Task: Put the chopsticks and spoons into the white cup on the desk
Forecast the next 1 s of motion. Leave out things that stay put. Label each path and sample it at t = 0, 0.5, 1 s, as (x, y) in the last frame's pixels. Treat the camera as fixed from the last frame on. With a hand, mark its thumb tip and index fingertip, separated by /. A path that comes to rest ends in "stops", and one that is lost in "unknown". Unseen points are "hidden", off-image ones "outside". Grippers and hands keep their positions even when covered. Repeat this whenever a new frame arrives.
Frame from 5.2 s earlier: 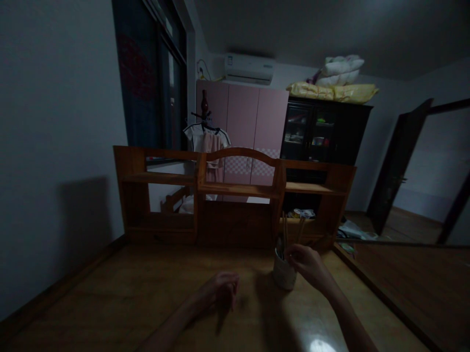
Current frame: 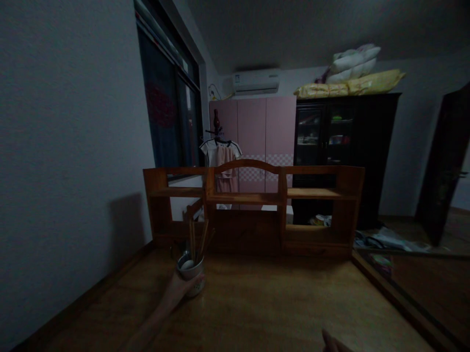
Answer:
white perforated cup: (192, 276) (204, 277) (219, 275)
bunch of chopsticks and spoons: (192, 250) (192, 255) (217, 253)
left hand: (201, 274)/(192, 261) (205, 274)/(201, 265) (217, 275)/(222, 259)

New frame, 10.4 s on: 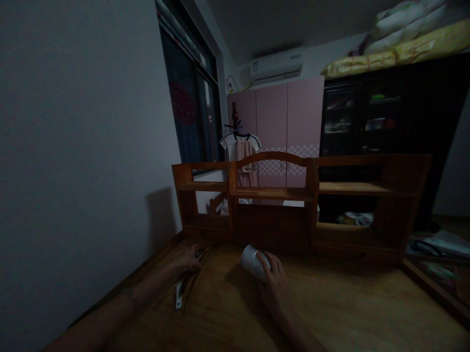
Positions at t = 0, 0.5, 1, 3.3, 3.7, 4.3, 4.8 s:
white perforated cup: (255, 263) (253, 262) (258, 257) (222, 248) stops
right hand: (270, 280)/(259, 255) (263, 277)/(262, 252) (262, 273)/(270, 253) (251, 330)/(243, 308) (302, 287)/(291, 275) (322, 281)/(322, 296) (322, 278)/(326, 306)

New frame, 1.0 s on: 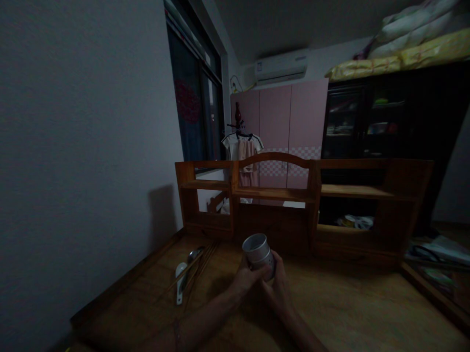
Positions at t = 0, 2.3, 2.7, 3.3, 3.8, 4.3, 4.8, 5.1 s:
white perforated cup: (258, 256) (223, 246) stops
left hand: (263, 267)/(256, 254) (338, 347)/outside (295, 307)/(295, 311) (269, 290)/(276, 297) (268, 284)/(273, 291) stops
right hand: (262, 272)/(271, 252) (251, 327)/(244, 305) (302, 286)/(291, 274) (322, 281)/(321, 296) (322, 278)/(325, 306) (316, 277)/(324, 304) stops

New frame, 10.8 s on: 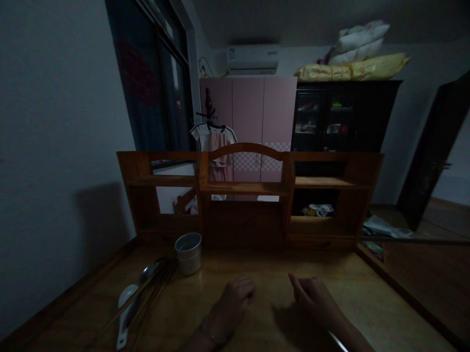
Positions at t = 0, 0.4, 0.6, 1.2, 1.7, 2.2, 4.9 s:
right hand: (291, 277)/(301, 303) (291, 277)/(300, 303) (291, 276)/(301, 303) (291, 277)/(302, 303) (287, 280)/(304, 302) (299, 267)/(308, 293) (303, 270)/(305, 288)

